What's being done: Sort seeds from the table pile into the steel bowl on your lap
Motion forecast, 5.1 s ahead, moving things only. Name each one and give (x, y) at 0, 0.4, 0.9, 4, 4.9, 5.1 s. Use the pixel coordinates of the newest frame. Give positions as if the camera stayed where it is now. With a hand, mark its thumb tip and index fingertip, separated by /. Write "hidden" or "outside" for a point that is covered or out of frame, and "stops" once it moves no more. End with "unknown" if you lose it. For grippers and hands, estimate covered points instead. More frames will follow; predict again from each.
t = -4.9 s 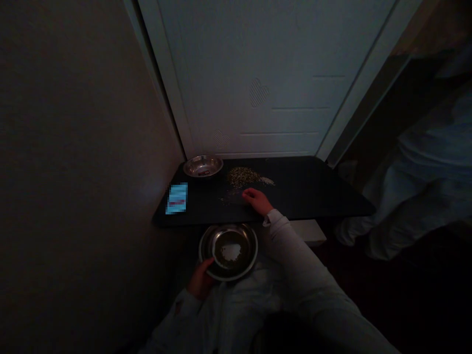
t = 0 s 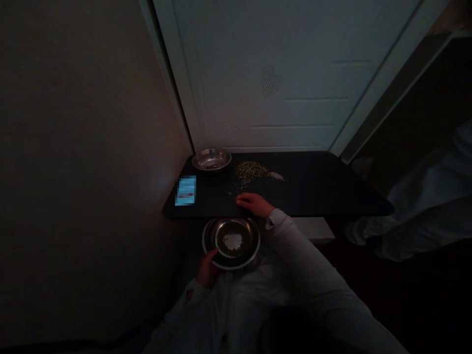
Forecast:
right hand: (237, 203)/(235, 204) (240, 208)/(239, 208) (253, 191)/(253, 194) (252, 200)/(253, 202) (249, 201)/(250, 202) (252, 199)/(256, 203)

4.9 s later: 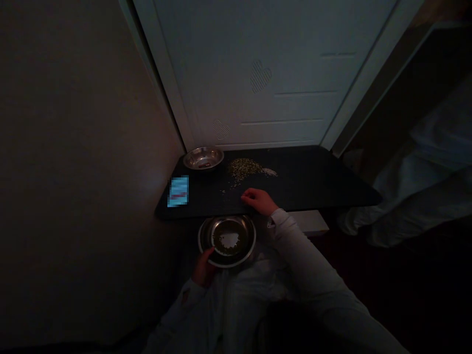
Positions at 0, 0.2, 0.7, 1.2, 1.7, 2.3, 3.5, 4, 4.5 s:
right hand: (242, 199)/(243, 200) (245, 196)/(249, 200) (236, 196)/(241, 201) (243, 193)/(247, 199) (245, 195)/(249, 200) (254, 194)/(257, 201) (274, 181)/(276, 185) (250, 197)/(254, 203) (233, 202)/(236, 205)

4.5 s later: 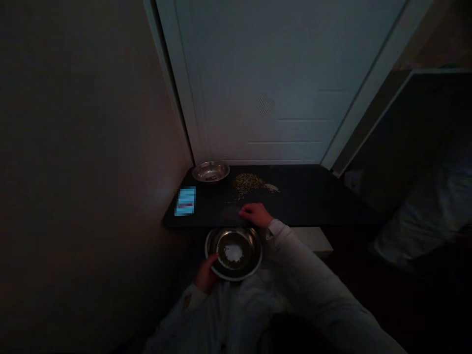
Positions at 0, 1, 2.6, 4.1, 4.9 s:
right hand: (239, 213)/(241, 216) (247, 200)/(246, 200) (254, 208)/(253, 209) (232, 208)/(232, 209) (231, 210)/(231, 210)

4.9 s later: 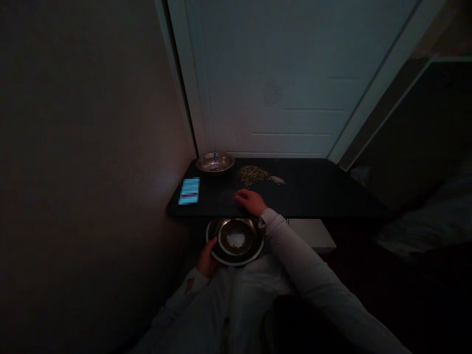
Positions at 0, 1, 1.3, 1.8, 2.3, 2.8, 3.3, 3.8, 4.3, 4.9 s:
right hand: (236, 198)/(235, 198) (234, 200)/(230, 198) (235, 200)/(230, 199) (237, 200)/(233, 201) (239, 199)/(235, 200) (244, 199)/(240, 200) (248, 201)/(244, 203) (245, 203)/(242, 203) (253, 188)/(251, 188) (242, 190)/(239, 190)

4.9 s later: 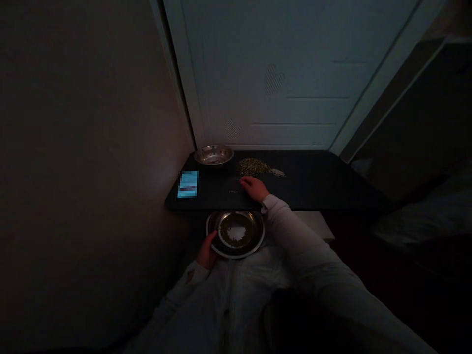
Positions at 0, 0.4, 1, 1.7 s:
right hand: (241, 183)/(238, 183) (243, 187)/(241, 188) (237, 198)/(237, 197) (269, 192)/(270, 193)

